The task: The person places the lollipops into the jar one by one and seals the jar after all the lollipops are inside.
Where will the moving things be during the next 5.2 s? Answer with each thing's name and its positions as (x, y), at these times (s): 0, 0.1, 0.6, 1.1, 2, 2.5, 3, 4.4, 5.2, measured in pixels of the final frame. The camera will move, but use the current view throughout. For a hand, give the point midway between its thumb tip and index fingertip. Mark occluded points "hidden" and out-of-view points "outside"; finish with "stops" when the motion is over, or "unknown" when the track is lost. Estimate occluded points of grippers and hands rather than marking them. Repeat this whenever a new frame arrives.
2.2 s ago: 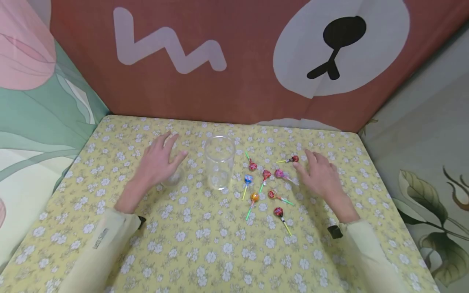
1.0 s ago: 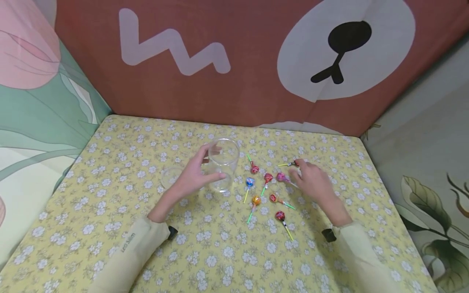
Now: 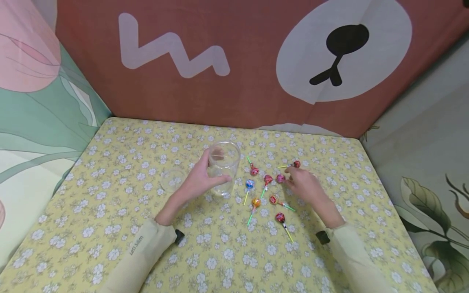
pink lollipop with white stick: (281, 179) (281, 179) (280, 179) (281, 179) (280, 173) (279, 157) (275, 156) (252, 125) (240, 126)
right hand: (287, 178) (287, 179) (285, 181) (284, 181) (285, 172) (283, 156) (276, 154) (250, 125) (240, 125)

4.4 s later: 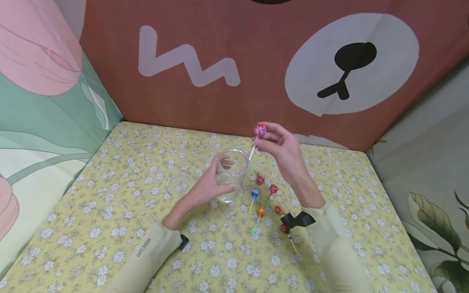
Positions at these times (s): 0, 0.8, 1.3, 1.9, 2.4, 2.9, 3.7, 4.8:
pink lollipop with white stick: (259, 133) (248, 134) (244, 136) (243, 138) (241, 142) (241, 143) (227, 196) (227, 196)
right hand: (258, 133) (248, 133) (244, 135) (243, 137) (240, 141) (240, 142) (245, 139) (262, 140)

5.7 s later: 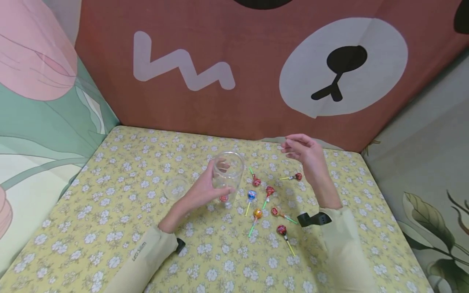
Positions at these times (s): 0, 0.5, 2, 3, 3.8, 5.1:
dark red lollipop with yellow stick: (297, 177) (297, 177) (297, 177) (296, 177) (296, 176) (302, 162)
right hand: (288, 139) (301, 146) (307, 168) (299, 175) (299, 171) (303, 159)

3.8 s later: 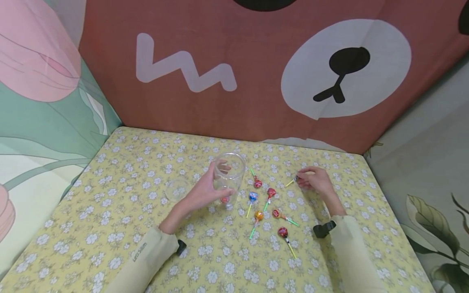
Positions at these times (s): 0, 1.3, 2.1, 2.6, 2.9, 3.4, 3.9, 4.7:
dark red lollipop with yellow stick: (298, 177) (303, 164) (298, 153) (292, 148) (287, 144) (284, 135) (278, 133) (256, 132)
right hand: (300, 173) (304, 161) (298, 150) (293, 144) (288, 140) (285, 132) (277, 130) (256, 131)

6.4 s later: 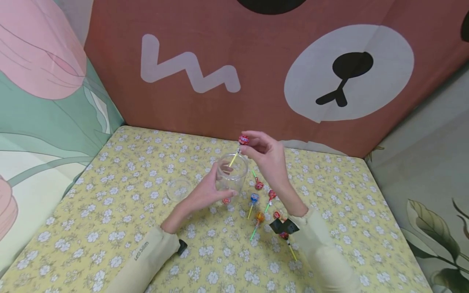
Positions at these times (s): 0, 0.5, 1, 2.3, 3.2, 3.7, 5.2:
dark red lollipop with yellow stick: (243, 142) (234, 188) stops
right hand: (242, 141) (243, 150) (249, 145) (260, 145) (267, 151) (267, 160) (263, 177)

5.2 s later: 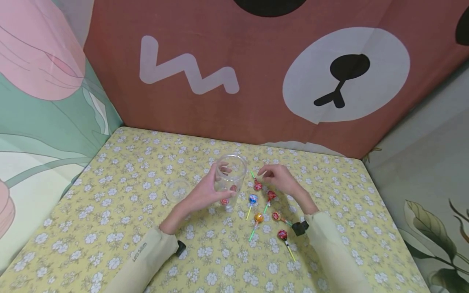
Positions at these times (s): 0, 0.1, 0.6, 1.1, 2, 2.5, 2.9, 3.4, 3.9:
red lollipop with green stick: (257, 186) (257, 186) (257, 186) (254, 186) (253, 184) (254, 182) (256, 179) (257, 171) (255, 163)
right hand: (262, 178) (261, 179) (258, 184) (257, 184) (250, 189) (251, 188) (253, 184) (255, 175) (254, 165)

